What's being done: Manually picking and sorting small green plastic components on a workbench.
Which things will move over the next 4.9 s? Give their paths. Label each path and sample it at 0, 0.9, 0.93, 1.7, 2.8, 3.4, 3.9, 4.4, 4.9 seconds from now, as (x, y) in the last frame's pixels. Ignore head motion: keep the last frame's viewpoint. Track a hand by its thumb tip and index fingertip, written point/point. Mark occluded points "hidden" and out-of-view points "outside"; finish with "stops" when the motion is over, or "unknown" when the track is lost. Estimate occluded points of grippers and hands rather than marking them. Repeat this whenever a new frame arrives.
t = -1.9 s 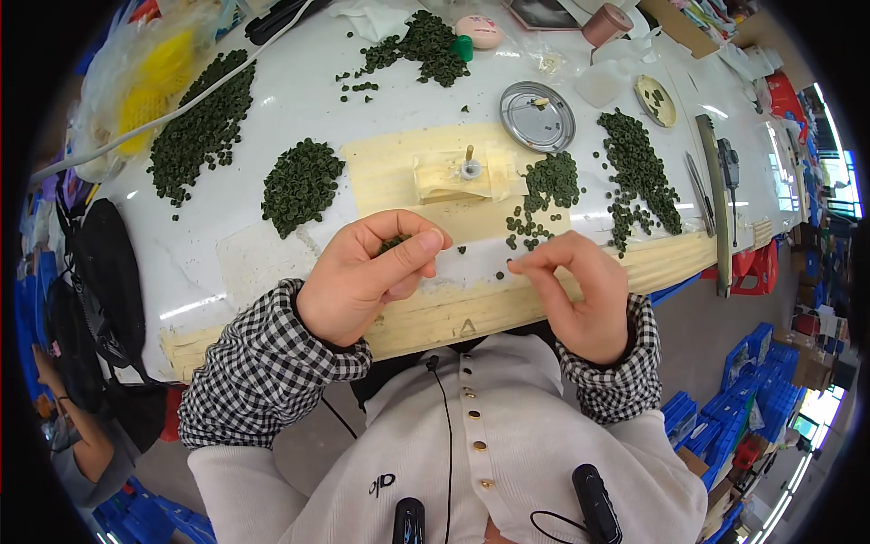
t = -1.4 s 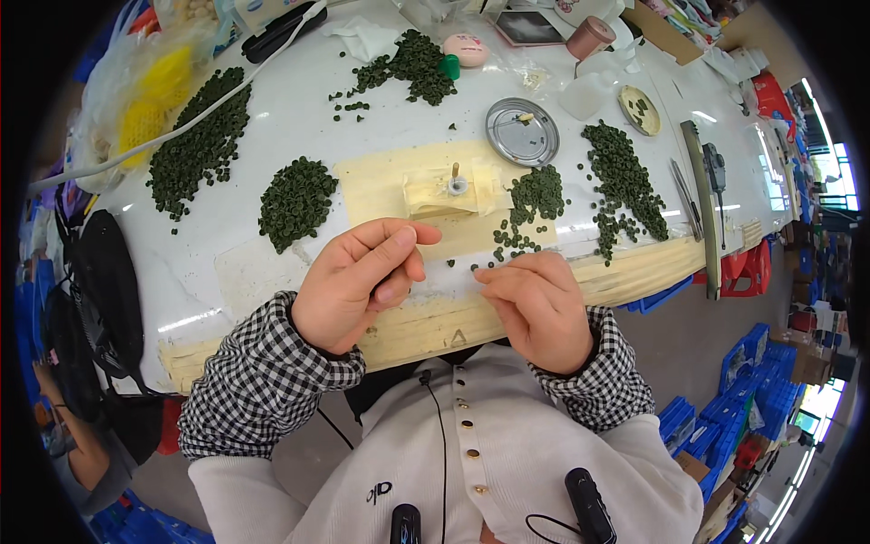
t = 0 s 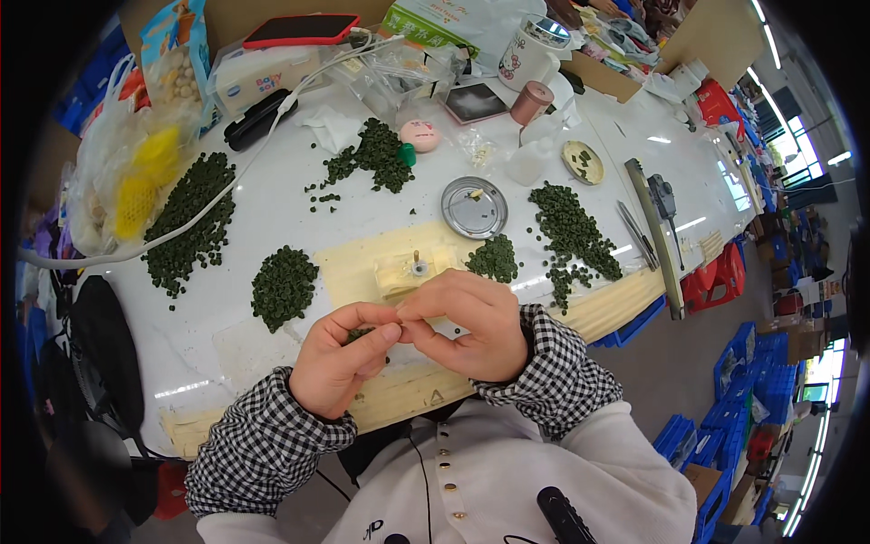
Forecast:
small green plastic part: hidden (395, 318) (395, 318) (395, 320) (403, 327) (410, 338) stops
left hand: (387, 329)/(397, 316) (376, 328)/(389, 310) (377, 329)/(389, 311) (383, 330)/(387, 314) (392, 335)/(402, 329) (401, 351)/(410, 347) (396, 338)/(404, 338) stops
right hand: (413, 321)/(406, 309) (422, 326)/(411, 313) (422, 326)/(411, 313) (416, 325)/(408, 309) (418, 336)/(412, 320) (426, 352)/(421, 335) (424, 338)/(419, 324) stops

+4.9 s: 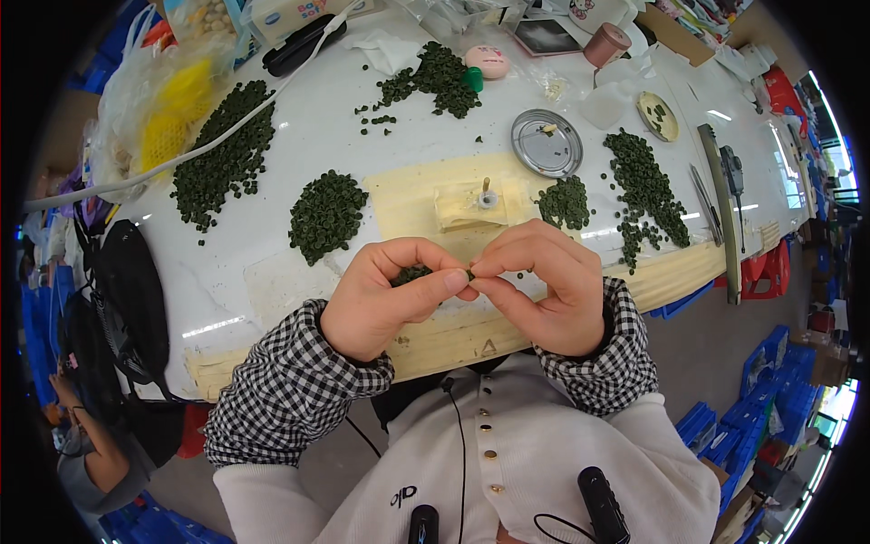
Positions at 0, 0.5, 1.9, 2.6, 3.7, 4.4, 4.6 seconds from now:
handful of small green plastic parts: (411, 275) (407, 275) (403, 282) (403, 281) (404, 269) (415, 286) (418, 296)
left hand: (454, 275)/(463, 281) (452, 277)/(462, 281) (450, 287)/(455, 285) (452, 285)/(455, 280) (446, 263)/(457, 269) (426, 236)/(455, 265) (438, 244)/(462, 266)
right hand: (483, 281)/(488, 265) (483, 283)/(484, 270) (482, 288)/(471, 275) (484, 285)/(473, 272) (493, 279)/(498, 268) (532, 279)/(536, 272) (527, 273)/(531, 261)

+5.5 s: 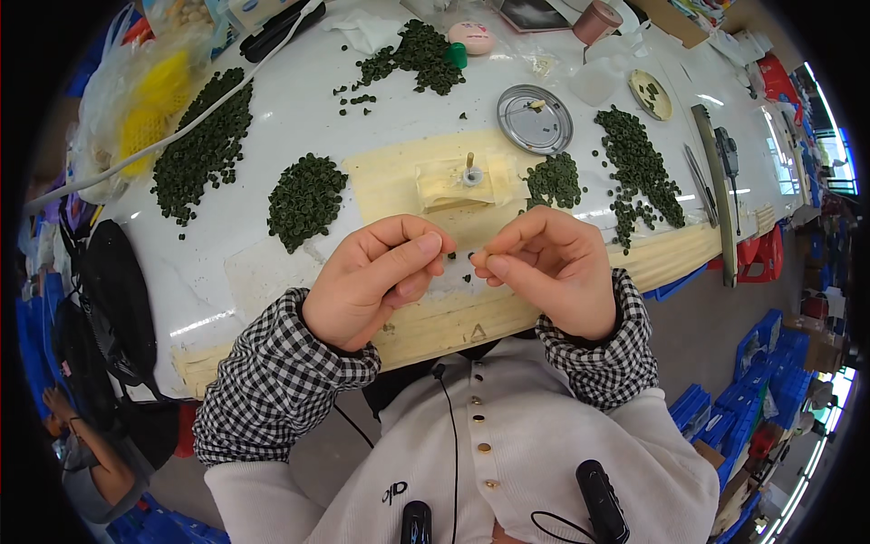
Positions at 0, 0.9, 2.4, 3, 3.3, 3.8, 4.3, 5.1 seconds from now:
handful of small green plastic parts: hidden (396, 250) (394, 262) (396, 266) stops
small green plastic part: (484, 256) (472, 254) (453, 263) (459, 262) (455, 256) (455, 255) (457, 254) (456, 261)
left hand: (424, 236)/(444, 244) (425, 239)/(446, 242) (437, 254)/(445, 271) (445, 269)/(455, 269) (441, 263)/(449, 263) (443, 266)/(447, 261) (444, 264)/(449, 262) (443, 271)/(447, 269)
right hand: (497, 266)/(489, 250) (483, 266)/(474, 248) (464, 276)/(463, 260) (474, 269)/(463, 252) (475, 263)/(461, 248) (473, 258)/(463, 244) (475, 260)/(467, 252) (473, 267)/(468, 259)

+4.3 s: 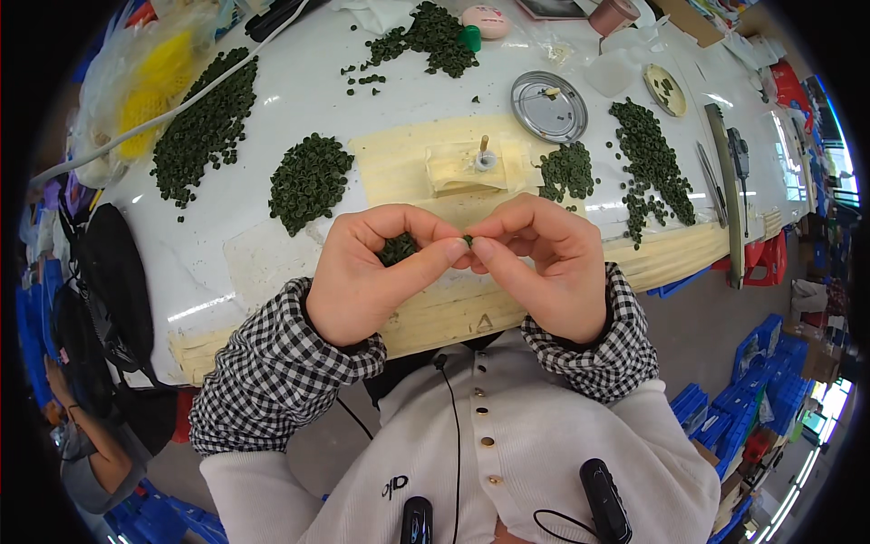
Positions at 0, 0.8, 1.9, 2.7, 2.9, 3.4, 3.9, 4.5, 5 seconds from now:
handful of small green plastic parts: (397, 249) (399, 255) (396, 240) (408, 272) (405, 273) (412, 237) (409, 238) stops
small green plastic part: (468, 241) (467, 248) (472, 262) stops
small green plastic part: hidden hidden (525, 233) (521, 230) (515, 232) (501, 238) (487, 230) (479, 245) (469, 237)
left hand: (453, 251)/(458, 249) (452, 258)/(455, 256) (443, 242)/(446, 242) (434, 218)/(456, 249) (434, 219)/(462, 242) (440, 232)/(462, 238) (438, 229)/(470, 228) (443, 244)/(456, 233) (447, 251)/(449, 236)
right hand: (485, 248)/(477, 239) (484, 255)/(478, 247) (541, 240)/(551, 232) (537, 238)/(536, 223) (534, 242)/(527, 226) (524, 251)/(514, 234) (509, 249)/(497, 229) (499, 254)/(492, 235) (487, 243)/(480, 226)

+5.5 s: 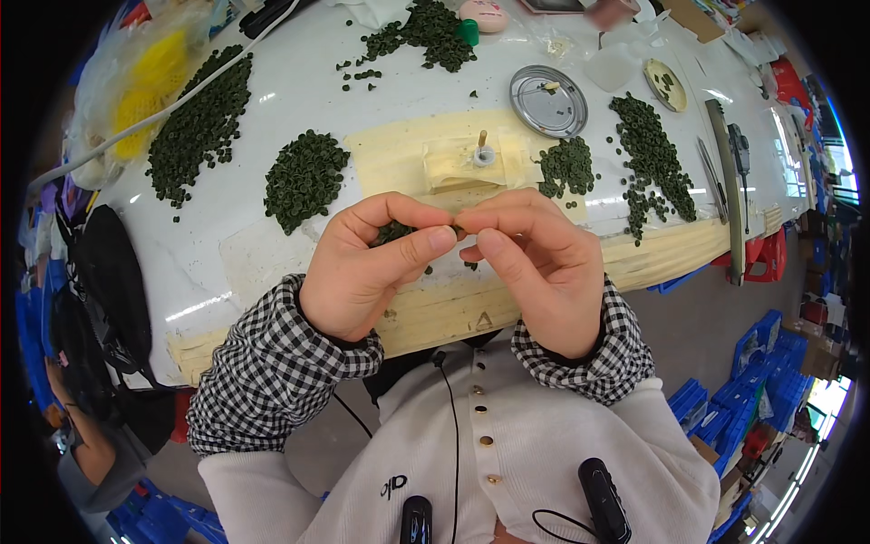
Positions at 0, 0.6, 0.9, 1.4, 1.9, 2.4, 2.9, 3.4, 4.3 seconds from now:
handful of small green plastic parts: (393, 234) (405, 243) (412, 247) (403, 248) stops
small green plastic part: (457, 228) (466, 247) stops
left hand: (439, 237)/(440, 224) (441, 244)/(450, 237) (447, 248)/(460, 252) (450, 245)/(460, 249) (449, 239)/(457, 249) (452, 241)/(466, 254) (455, 246)/(466, 251) (457, 249)/(460, 252) (455, 253)/(459, 251)
right hand: (482, 248)/(466, 221) (480, 263)/(473, 239) (483, 262)/(479, 242) (486, 250)/(482, 234) (490, 252)/(484, 234) (487, 251)/(491, 238) (490, 252)/(492, 238) (487, 250)/(485, 238) (489, 253)/(478, 241)

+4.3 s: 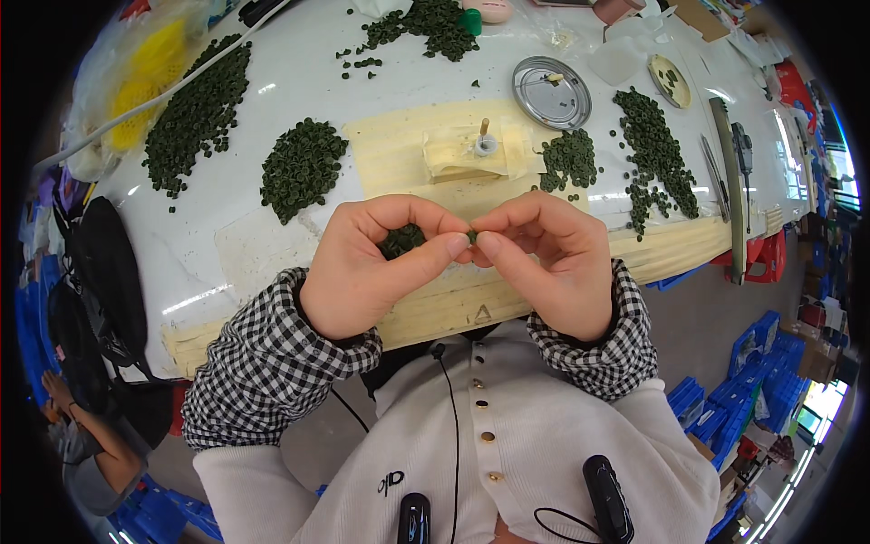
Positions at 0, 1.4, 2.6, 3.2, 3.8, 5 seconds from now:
handful of small green plastic parts: (401, 241) (391, 228) (396, 221) (399, 226) (398, 231) (406, 245)
small green plastic part: hidden (542, 215) (495, 222) (484, 228) (465, 233) (475, 252)
left hand: (454, 243)/(459, 242) (443, 232)/(439, 231) (433, 212)/(457, 209) (443, 228)/(458, 215) (452, 250)/(454, 220) (459, 249)/(468, 253)
right hand: (490, 244)/(479, 232) (559, 219)/(561, 211) (512, 235)/(503, 216) (501, 242)/(491, 218) (486, 241)/(486, 226) (481, 262)/(490, 243)

